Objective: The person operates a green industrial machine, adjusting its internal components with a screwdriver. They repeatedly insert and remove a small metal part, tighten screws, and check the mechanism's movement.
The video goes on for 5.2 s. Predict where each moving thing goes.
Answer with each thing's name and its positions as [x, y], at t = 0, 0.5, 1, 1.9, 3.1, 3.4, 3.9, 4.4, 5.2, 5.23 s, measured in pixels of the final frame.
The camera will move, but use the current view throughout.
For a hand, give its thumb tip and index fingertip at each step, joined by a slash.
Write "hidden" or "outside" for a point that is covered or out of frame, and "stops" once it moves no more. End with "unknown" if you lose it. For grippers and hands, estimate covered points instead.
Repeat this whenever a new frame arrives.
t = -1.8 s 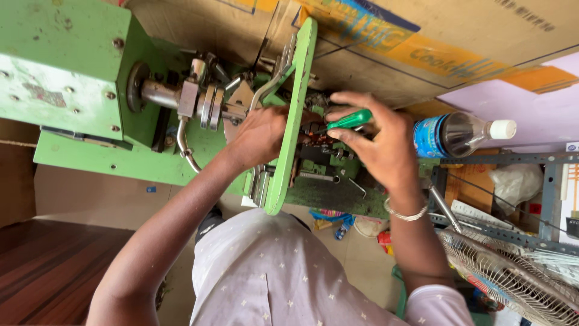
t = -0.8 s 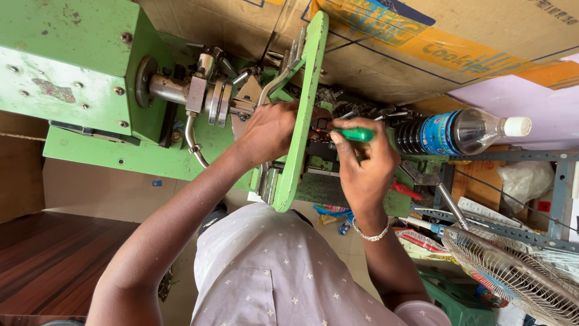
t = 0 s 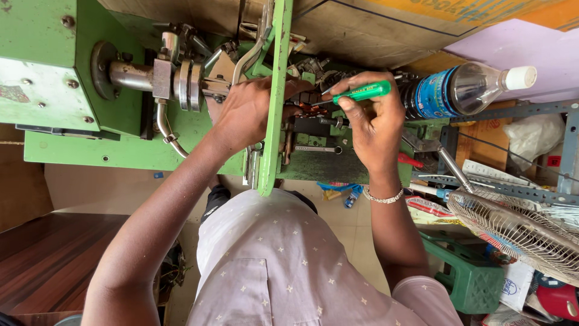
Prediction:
green-handled screwdriver: [353, 95] [359, 108] [367, 100] [355, 139] [347, 124] [340, 99] [336, 134] [333, 126] [356, 92] [357, 93]
right hand: [341, 97]/[355, 86] [348, 110]/[362, 98] [358, 103]/[370, 89] [344, 136]/[359, 127] [334, 119]/[346, 110] [326, 99]/[338, 85] [320, 122]/[333, 119] [317, 118]/[330, 115] [366, 91]/[366, 79] [365, 92]/[366, 80]

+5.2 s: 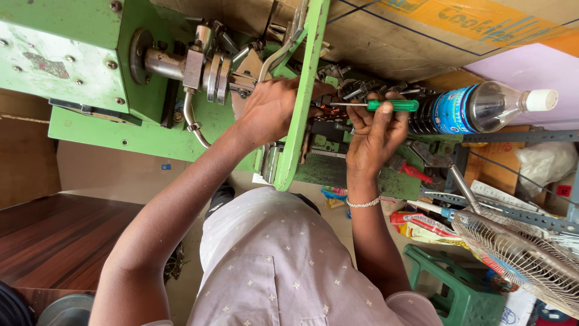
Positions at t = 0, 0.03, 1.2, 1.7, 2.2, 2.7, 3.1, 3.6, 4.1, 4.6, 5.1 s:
green-handled screwdriver: [377, 106] [378, 106] [370, 122] [346, 138] [308, 161] [351, 176] [339, 169] [353, 176] [358, 172] stops
left hand: [312, 112]/[331, 86] [314, 113]/[331, 86] [318, 119]/[330, 91] [316, 115]/[328, 90] [309, 123]/[330, 91] [318, 123]/[331, 97] [316, 124]/[332, 99] [316, 126]/[333, 98] [317, 122]/[329, 95] stops
right hand: [388, 106]/[389, 94] [387, 107]/[388, 95] [359, 116]/[378, 114] [322, 130]/[340, 115] [302, 147]/[310, 137] [344, 182]/[354, 174] [341, 175]/[354, 164] [357, 175]/[367, 171] [328, 125]/[326, 110] [334, 130]/[328, 118] [330, 130]/[323, 122]

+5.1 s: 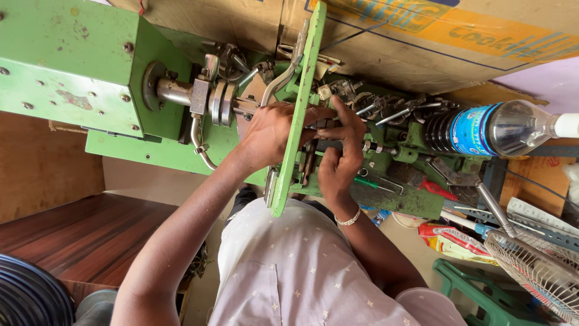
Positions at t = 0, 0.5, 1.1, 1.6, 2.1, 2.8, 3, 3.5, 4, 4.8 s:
copper-wound stator: [321, 127] [321, 126] [321, 118] [310, 113] [311, 114] [308, 115] [311, 114] [311, 110] stops
left hand: [313, 139]/[324, 111] [320, 137]/[325, 107] [231, 145]/[224, 125] [265, 152]/[263, 142] [305, 130]/[298, 121] [303, 123]/[296, 111] [294, 116]/[293, 103] [291, 114]/[292, 102] [288, 112]/[292, 107] [252, 138]/[249, 111]
right hand: [331, 146]/[322, 138] [337, 143]/[336, 125] [323, 131]/[331, 105] [321, 121]/[330, 89] [315, 123]/[326, 90] [314, 123]/[322, 100] [310, 121]/[322, 100] [311, 120]/[326, 97] [367, 123]/[376, 83] [509, 211]/[498, 218]

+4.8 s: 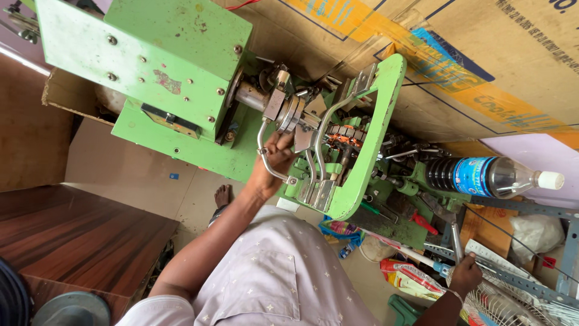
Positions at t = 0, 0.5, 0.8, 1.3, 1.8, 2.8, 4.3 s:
copper-wound stator: [346, 135] [346, 135] [346, 135] [346, 135] [346, 135] [346, 135] [359, 133]
steel lever handle: [458, 246] [448, 249] [446, 253] [447, 253] [446, 253] [445, 253] [449, 246]
curved steel winding arm: [261, 150] [261, 150] [261, 150] [261, 150] [261, 150] [261, 150] [279, 143]
left hand: [286, 154]/[283, 129] [288, 158]/[275, 121] [292, 154]/[283, 122] [293, 162]/[281, 119] [262, 171]/[243, 145] [396, 168]/[420, 162] [305, 191]/[311, 191]
right hand: [476, 246]/[466, 252] [465, 255]/[442, 257] [463, 262]/[441, 264] [458, 258]/[439, 259] [418, 176]/[404, 184] [445, 259]/[441, 254] [379, 127]/[379, 118]

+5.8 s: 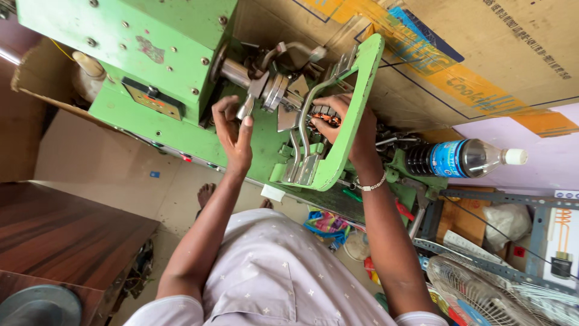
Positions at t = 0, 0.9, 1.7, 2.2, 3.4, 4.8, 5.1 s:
copper-wound stator: [327, 118] [323, 125] [325, 125] [329, 124] [327, 120] [345, 129] [361, 143]
curved steel winding arm: [246, 107] [242, 134] [248, 133] [250, 135] [235, 137] stops
left hand: [247, 117]/[237, 101] [281, 191]/[277, 158] [271, 182]/[283, 165] [272, 179]/[283, 164] [165, 165]/[157, 158] [63, 70]/[53, 66] [83, 65]/[67, 57]
right hand: [314, 122]/[320, 103] [311, 130]/[314, 109] [320, 130]/[317, 125] [323, 127]/[324, 109] [318, 115]/[323, 104] [335, 135]/[339, 117] [355, 149]/[357, 133]

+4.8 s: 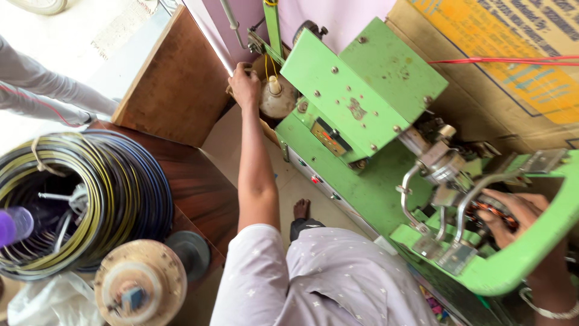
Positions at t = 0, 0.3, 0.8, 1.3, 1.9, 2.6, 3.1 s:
copper-wound stator: [496, 212] [502, 234] [505, 245] [493, 205] [483, 201] [470, 200] [475, 201]
left hand: [254, 72]/[249, 67] [264, 71]/[257, 63] [261, 70]/[261, 56] [270, 157]/[272, 157] [270, 155]/[268, 147] [271, 164]/[283, 155] [274, 163]/[266, 154]
right hand: [481, 214]/[492, 197] [492, 237]/[500, 221] [491, 244]/[498, 227] [480, 205]/[487, 194] [478, 196]/[482, 185] [462, 195]/[469, 183] [471, 192]/[482, 177]

